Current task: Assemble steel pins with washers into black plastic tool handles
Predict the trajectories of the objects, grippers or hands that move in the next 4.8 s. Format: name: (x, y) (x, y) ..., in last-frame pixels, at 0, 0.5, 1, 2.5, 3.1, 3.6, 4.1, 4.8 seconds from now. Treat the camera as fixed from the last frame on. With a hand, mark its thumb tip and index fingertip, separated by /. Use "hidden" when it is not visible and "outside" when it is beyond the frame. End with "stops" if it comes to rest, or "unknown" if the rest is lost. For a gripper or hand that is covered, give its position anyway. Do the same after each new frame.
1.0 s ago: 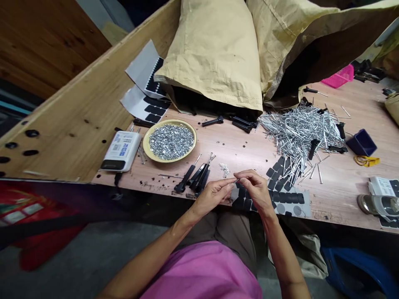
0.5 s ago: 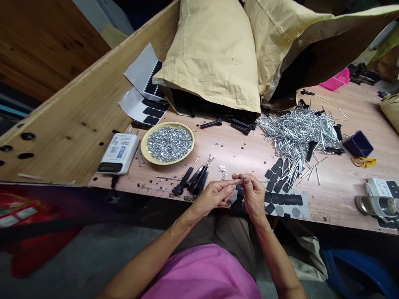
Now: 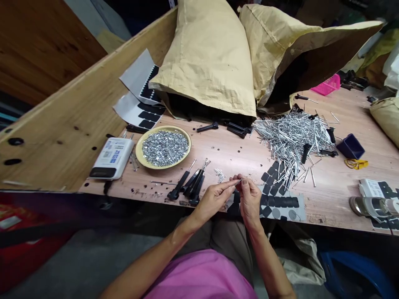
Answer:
black handle with steel pin: (232, 188) (231, 192) (231, 199) (234, 199) (232, 198) (244, 214) (252, 235) (240, 234)
left hand: (236, 187)/(240, 181) (235, 193)/(241, 190) (235, 199)/(240, 198) (242, 197)/(246, 197) (244, 187)/(245, 189) (249, 211)/(251, 210) (236, 224)/(241, 215) (218, 196)/(222, 184)
right hand: (242, 180)/(236, 177) (241, 187)/(236, 186) (240, 195)/(235, 195) (246, 187)/(245, 195) (252, 186)/(249, 188) (245, 219)/(240, 216) (252, 231)/(245, 238) (246, 229)/(240, 232)

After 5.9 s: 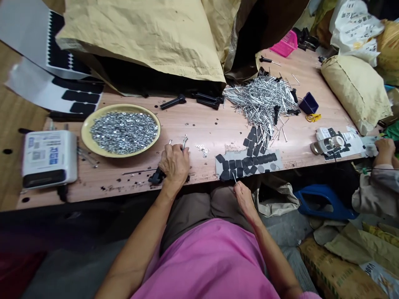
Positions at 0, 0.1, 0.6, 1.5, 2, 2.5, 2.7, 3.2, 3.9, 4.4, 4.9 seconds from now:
black handle with steel pin: (238, 186) (237, 186) (269, 196) hidden hidden hidden hidden hidden hidden hidden hidden
black handle with steel pin: hidden hidden hidden (233, 188) (236, 191) (239, 195) (230, 197) (241, 193) (254, 200) hidden hidden
black handle with steel pin: (176, 156) (176, 156) (176, 156) (176, 156) (176, 156) (176, 156) (176, 156) (176, 156) (185, 148) (243, 181) (240, 189)
left hand: (186, 150)/(184, 148) (184, 149)/(183, 147) (185, 147)/(186, 149) (231, 179)/(230, 184) (206, 166)/(213, 172) (187, 150)/(190, 152) (186, 149)/(186, 147) (183, 147)/(182, 145) (186, 142)/(188, 145) (243, 174)/(239, 176) (240, 179)/(240, 183)
right hand: (237, 185)/(236, 193) (236, 186)/(234, 193) (278, 187)/(269, 192) (233, 185)/(228, 188) unknown

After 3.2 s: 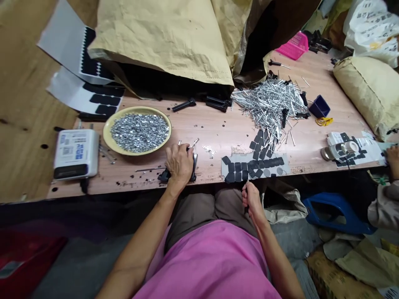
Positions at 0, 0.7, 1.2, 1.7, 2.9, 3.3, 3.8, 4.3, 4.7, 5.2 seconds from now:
black handle with steel pin: (246, 198) (258, 206) hidden hidden hidden hidden hidden hidden hidden hidden
black handle with steel pin: (189, 149) (191, 149) (247, 185) (244, 193) (250, 191) (255, 193) (244, 195) (269, 191) hidden hidden
black handle with steel pin: (194, 165) (194, 165) (194, 165) (194, 165) (194, 165) (194, 165) (193, 159) (223, 180) (243, 187) (245, 189)
left hand: (192, 149)/(191, 146) (194, 144)/(196, 147) (248, 177)/(244, 180) (245, 183)/(246, 187) (196, 156)/(197, 158) (195, 156)/(190, 150) (196, 157)/(195, 155) (225, 165)/(221, 167) (246, 177)/(240, 184) (247, 179)/(242, 185)
right hand: (244, 183)/(243, 189) (258, 189)/(254, 195) (259, 186)/(254, 182) (246, 190)/(241, 190) (247, 187)/(242, 192) (244, 187)/(239, 193) (246, 193)/(239, 200) (273, 185)/(268, 182) (241, 189)/(239, 181) (248, 193)/(243, 182)

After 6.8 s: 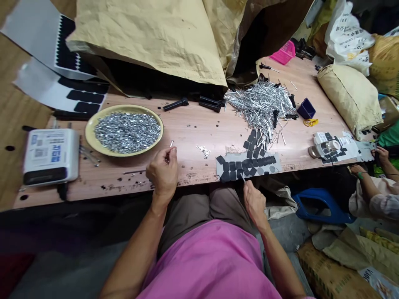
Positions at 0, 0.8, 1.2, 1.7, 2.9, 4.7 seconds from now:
black handle with steel pin: (247, 189) (243, 188) (270, 195) hidden hidden hidden
black handle with steel pin: (163, 164) (163, 164) (165, 161) (190, 167) (249, 185) (245, 194)
left hand: (171, 149)/(173, 150) (171, 150)/(172, 148) (172, 156)/(167, 150) (192, 153)/(191, 154) (211, 166)/(212, 169) (195, 158)/(196, 160)
right hand: (247, 185)/(246, 188) (244, 185)/(241, 188) (268, 193)/(266, 193) (239, 172)/(232, 168) (248, 183)/(246, 185) (240, 183)/(234, 189)

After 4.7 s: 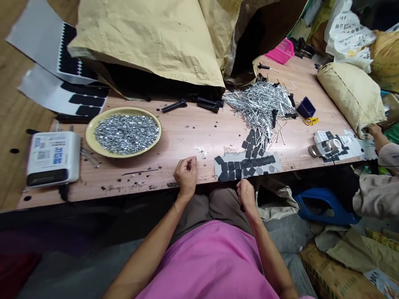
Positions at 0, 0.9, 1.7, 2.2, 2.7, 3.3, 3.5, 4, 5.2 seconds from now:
single black plastic handle: (175, 105) (175, 105) (175, 105) (181, 107) (172, 105) (174, 119) hidden hidden hidden
pile of black plastic handles: hidden hidden (177, 83) (183, 93) (189, 101) (192, 106) (195, 105) stops
left hand: (193, 158)/(195, 160) (196, 159)/(197, 161) (187, 113)/(177, 100) (180, 110)/(178, 109) (174, 109)/(171, 109) (178, 122)/(177, 120) (198, 135)/(201, 133) (192, 133)/(193, 130) (198, 111)/(202, 117)

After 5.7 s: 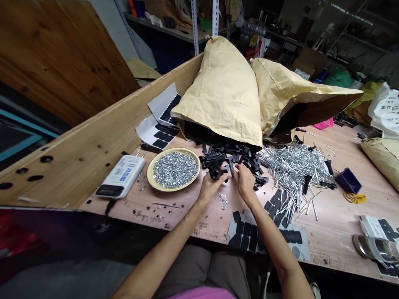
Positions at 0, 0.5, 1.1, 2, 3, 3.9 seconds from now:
bunch of black plastic handles: (218, 170) (229, 180) (253, 200) (258, 210) (255, 208) (256, 216)
steel pin: hidden hidden (291, 217) (281, 213) hidden hidden
left hand: (228, 174)/(224, 168) (242, 188)/(237, 184) (265, 213)/(262, 208) (267, 229)/(264, 215) (265, 224)/(260, 218) (268, 230)/(263, 223)
right hand: (234, 171)/(233, 168) (237, 190)/(230, 184) (287, 220)/(288, 222) (285, 214)/(282, 212) (307, 223)/(304, 219) (321, 217)/(315, 217)

